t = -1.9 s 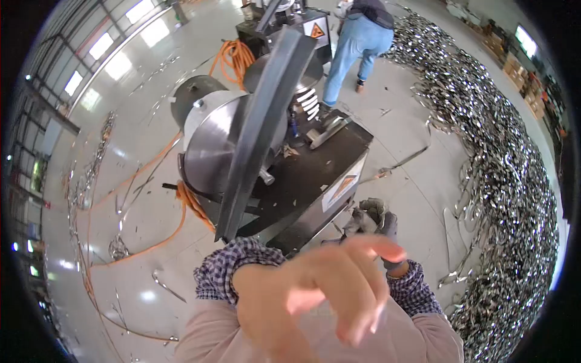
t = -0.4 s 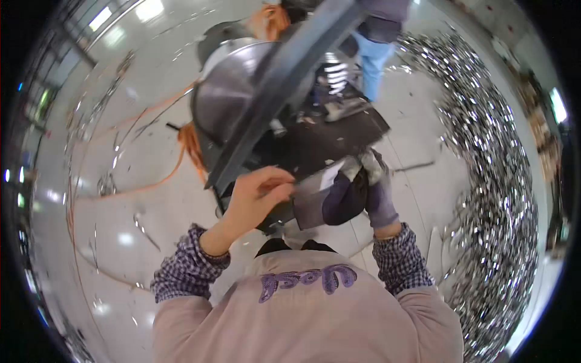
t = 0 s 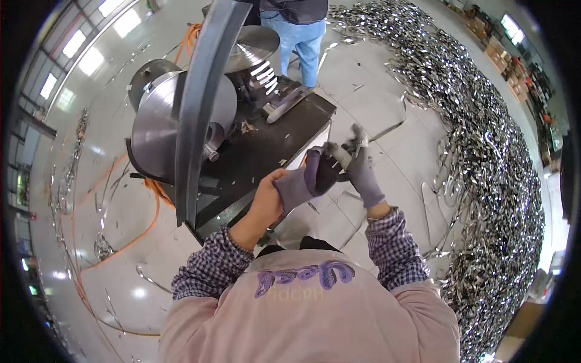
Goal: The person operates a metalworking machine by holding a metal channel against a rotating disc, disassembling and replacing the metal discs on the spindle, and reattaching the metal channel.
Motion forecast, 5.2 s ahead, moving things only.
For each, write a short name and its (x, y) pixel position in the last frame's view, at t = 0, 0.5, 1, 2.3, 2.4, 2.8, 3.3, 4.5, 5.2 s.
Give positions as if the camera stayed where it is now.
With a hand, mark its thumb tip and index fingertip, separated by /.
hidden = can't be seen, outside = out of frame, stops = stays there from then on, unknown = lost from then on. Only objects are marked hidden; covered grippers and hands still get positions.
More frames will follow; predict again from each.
left hand: (292, 186)/(296, 173) (297, 190)/(290, 171) (262, 246)/(258, 240) unknown
right hand: (341, 144)/(346, 134) (302, 185)/(301, 183) (262, 198)/(264, 192) (251, 237)/(251, 226) (251, 241)/(253, 230) (257, 240)/(254, 229) (255, 234)/(253, 226) (273, 212)/(269, 202) (309, 184)/(318, 178)

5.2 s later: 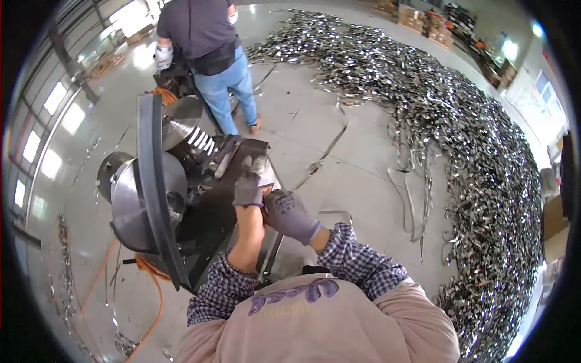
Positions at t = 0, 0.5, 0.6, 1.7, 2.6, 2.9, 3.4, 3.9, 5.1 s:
left hand: (256, 180)/(251, 171) (252, 166)/(263, 150) (257, 159)/(271, 149) (331, 245)/(359, 253) (301, 232)/(323, 264) (328, 271)/(339, 316) (353, 244)/(372, 274) (347, 220)/(378, 242) (243, 239)/(250, 228)
right hand: (259, 213)/(266, 206) (255, 235)/(257, 220) (255, 241)/(258, 228) (319, 270)/(336, 256) (309, 297)/(304, 283) (297, 298)/(294, 289) (317, 265)/(322, 259) (331, 270)/(331, 261) (222, 283)/(216, 267)

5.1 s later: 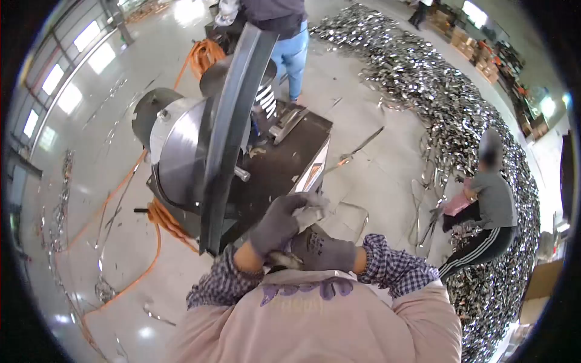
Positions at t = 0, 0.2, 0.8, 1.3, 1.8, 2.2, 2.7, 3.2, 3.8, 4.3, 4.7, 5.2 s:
long dark metal channel: (227, 136) (227, 136) (227, 136) (227, 136) (227, 136) (227, 136) (227, 136) (231, 115) (226, 102) (212, 114) (215, 114) (223, 110)
long thin metal strip: (290, 124) (290, 124) (290, 124) (296, 121) (404, 123) (359, 169) (194, 110) (286, 57) (295, 99) (276, 120) (261, 131) (263, 133)
left hand: (325, 215)/(329, 205) (322, 173)/(315, 160) (328, 173)/(325, 155) (305, 221)/(310, 211) (374, 103)/(400, 112) (339, 197)/(343, 195) (147, 281)/(150, 282) (208, 173)/(202, 143) (221, 168)/(208, 141) (207, 175)/(197, 150) (209, 171)/(199, 149) (221, 170)/(205, 146)
right hand: (292, 260)/(286, 241) (305, 229)/(304, 217) (324, 203)/(318, 191) (301, 101)/(292, 101) (423, 159)/(415, 138) (388, 142)/(355, 140) outside (338, 2)/(326, 4) (338, 70)/(341, 71) (267, 169)/(257, 155) (287, 135)/(286, 132) (295, 137)/(293, 129)

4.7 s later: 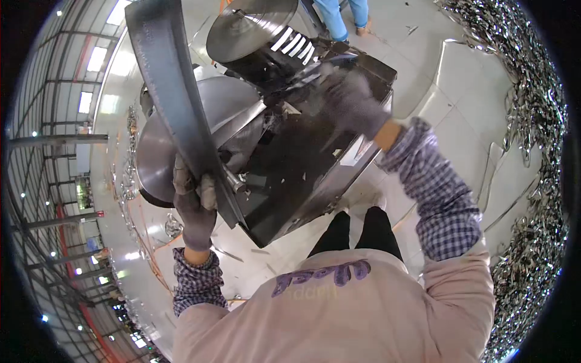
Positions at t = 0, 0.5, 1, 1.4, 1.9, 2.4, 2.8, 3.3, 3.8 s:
long dark metal channel: (183, 113) (182, 113) (195, 126) (195, 126) (209, 136) (191, 156) (196, 145) (195, 155) (206, 146)
long thin metal strip: (281, 95) (283, 98) (240, 115) (272, 91) (257, 101) stops
left hand: (201, 178)/(187, 152) (210, 180)/(188, 151) (124, 223)/(99, 205) (191, 162)/(183, 161) (198, 155)/(192, 152) (197, 152)/(194, 147) (199, 147)/(197, 142) (196, 150)/(194, 145) (204, 152)/(201, 147)
right hand: (321, 96)/(321, 91) (332, 100)/(330, 87) (238, 165)/(224, 147) (261, 156)/(248, 149) (237, 154)/(233, 138) (224, 208)/(211, 177) (226, 210)/(214, 181) (226, 212)/(213, 182) (235, 214)/(223, 187)

